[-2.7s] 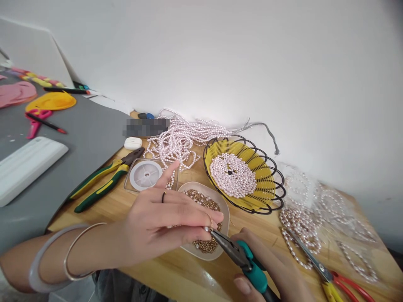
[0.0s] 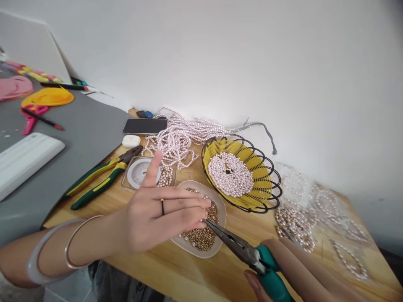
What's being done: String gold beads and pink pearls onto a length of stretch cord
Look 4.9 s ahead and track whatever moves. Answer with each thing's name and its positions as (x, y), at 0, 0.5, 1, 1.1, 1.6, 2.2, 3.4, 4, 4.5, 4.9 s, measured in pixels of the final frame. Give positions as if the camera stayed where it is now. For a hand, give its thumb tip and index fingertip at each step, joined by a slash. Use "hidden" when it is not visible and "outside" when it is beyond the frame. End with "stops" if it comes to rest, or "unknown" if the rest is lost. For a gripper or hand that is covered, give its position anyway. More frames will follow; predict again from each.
teal-handled needle-nose pliers: hidden hidden (263, 247) (260, 245) (256, 244) (247, 231) (236, 242) (236, 242) (247, 242) (257, 252)
short strand of pink pearls and gold beads: (203, 220) (203, 215) (204, 220) (204, 223) (205, 231) (198, 222) (201, 225) (202, 225) (200, 218) (195, 213)
left hand: (199, 210)/(205, 219) (201, 212)/(208, 217) (203, 217)/(213, 228) (205, 219)/(212, 230) (205, 228)/(208, 237) (210, 226)/(205, 231) (211, 230)/(208, 236) (210, 228)/(206, 232) (205, 221)/(204, 226) (202, 216)/(206, 222)

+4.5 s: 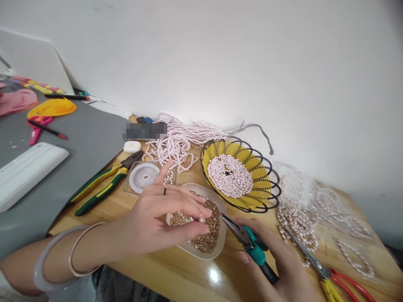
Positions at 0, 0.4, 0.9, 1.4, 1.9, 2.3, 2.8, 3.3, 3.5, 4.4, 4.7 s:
teal-handled needle-nose pliers: (249, 242) (262, 254) (275, 270) (278, 281) stops
short strand of pink pearls and gold beads: (201, 219) (196, 214) (201, 248) (199, 256) (205, 256) (206, 286) (205, 289) (205, 269) (203, 266) (205, 288) (183, 294)
left hand: (206, 222)/(205, 226) (202, 217)/(207, 223) (213, 219)/(205, 237) (193, 212)/(188, 219) (193, 213)/(190, 212) (211, 271)/(218, 264) (224, 296)/(210, 271) (219, 245)/(204, 245) (217, 239)/(201, 243) (231, 271)/(211, 271) (227, 268)/(200, 283)
right hand: (238, 247)/(233, 222) (256, 262)/(265, 250) (264, 277)/(256, 258) (200, 247)/(193, 237) (213, 259)/(201, 248) (218, 266)/(203, 262) (220, 271)/(214, 277) (221, 265)/(210, 256) (214, 266)/(209, 249) (214, 269)/(213, 262) (218, 257)/(217, 251)

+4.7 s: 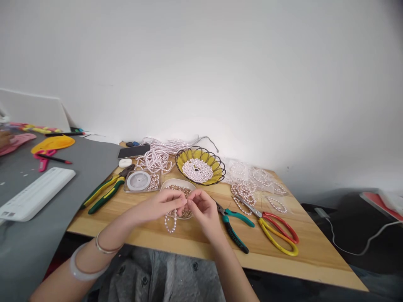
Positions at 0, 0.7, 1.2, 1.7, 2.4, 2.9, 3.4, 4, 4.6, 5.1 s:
short strand of pink pearls and gold beads: (171, 221) (159, 187) (161, 193) (163, 197) (164, 195) (164, 197) (169, 196) (164, 192) stops
left hand: (190, 199)/(180, 215) (179, 169)/(175, 180) (180, 170)/(182, 171) (185, 179)/(184, 184) (184, 181)/(184, 186) (186, 182)/(185, 185) (183, 186)/(184, 185) (182, 176)/(180, 179) stops
right hand: (186, 199)/(188, 202) (188, 202)/(184, 205) (182, 185)/(180, 185) (184, 180)/(183, 177) (183, 182)/(179, 176) (184, 181)/(180, 180) (184, 182)/(181, 178) (197, 200)/(194, 205) (190, 202)/(189, 206) (189, 202)/(187, 207)

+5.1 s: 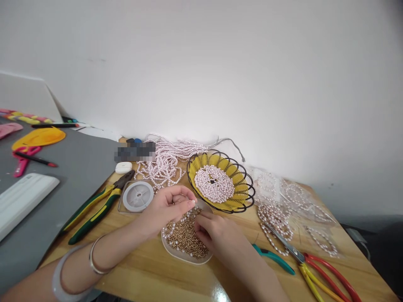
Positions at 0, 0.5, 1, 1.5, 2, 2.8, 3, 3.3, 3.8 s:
short strand of pink pearls and gold beads: (172, 230) (171, 232) (170, 240) (173, 252) (174, 255) (177, 263) (177, 263) (178, 262) (175, 265)
left hand: (195, 201)/(193, 204) (197, 200)/(191, 203) (199, 201)/(192, 206) (201, 209)/(195, 211) (198, 204)/(191, 208) (202, 211)/(192, 214) (201, 211)/(192, 214) (201, 212)/(191, 215) (206, 227)/(190, 226)
right hand: (201, 228)/(200, 236) (198, 223)/(199, 230) (200, 207)/(197, 212) (216, 203)/(214, 205) (204, 214)/(209, 224) (205, 216)/(208, 230) (203, 217)/(208, 232) (199, 221)/(205, 232) (199, 241)/(205, 231)

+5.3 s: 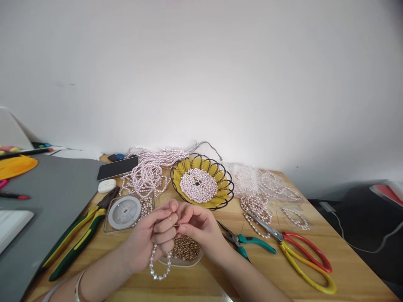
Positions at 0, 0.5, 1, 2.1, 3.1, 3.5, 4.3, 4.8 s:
short strand of pink pearls and gold beads: (161, 264) (161, 264) (162, 254) (177, 218) (181, 225) (181, 227) (182, 231) (182, 231)
left hand: (174, 210)/(170, 212) (176, 209)/(170, 212) (180, 207)/(178, 209) (181, 218)/(183, 222) (187, 231)/(180, 233) (188, 230)/(179, 240) (189, 237)/(179, 233) (189, 236)/(181, 236)
right hand: (177, 231)/(184, 228) (176, 233)/(183, 230) (176, 228)/(181, 227) (180, 215)/(176, 220) (184, 216)/(187, 223) (182, 218)/(186, 226) (182, 226)/(185, 229) (181, 224)/(183, 224)

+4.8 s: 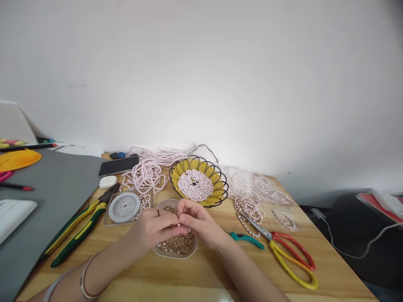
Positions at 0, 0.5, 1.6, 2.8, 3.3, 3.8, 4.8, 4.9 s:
teal-handled needle-nose pliers: (234, 237) (234, 237) (218, 219) (203, 221) stops
right hand: (178, 217)/(180, 218) (211, 210)/(215, 216) (220, 229)/(212, 213) (211, 226)/(196, 210) (211, 228)/(195, 212) stops

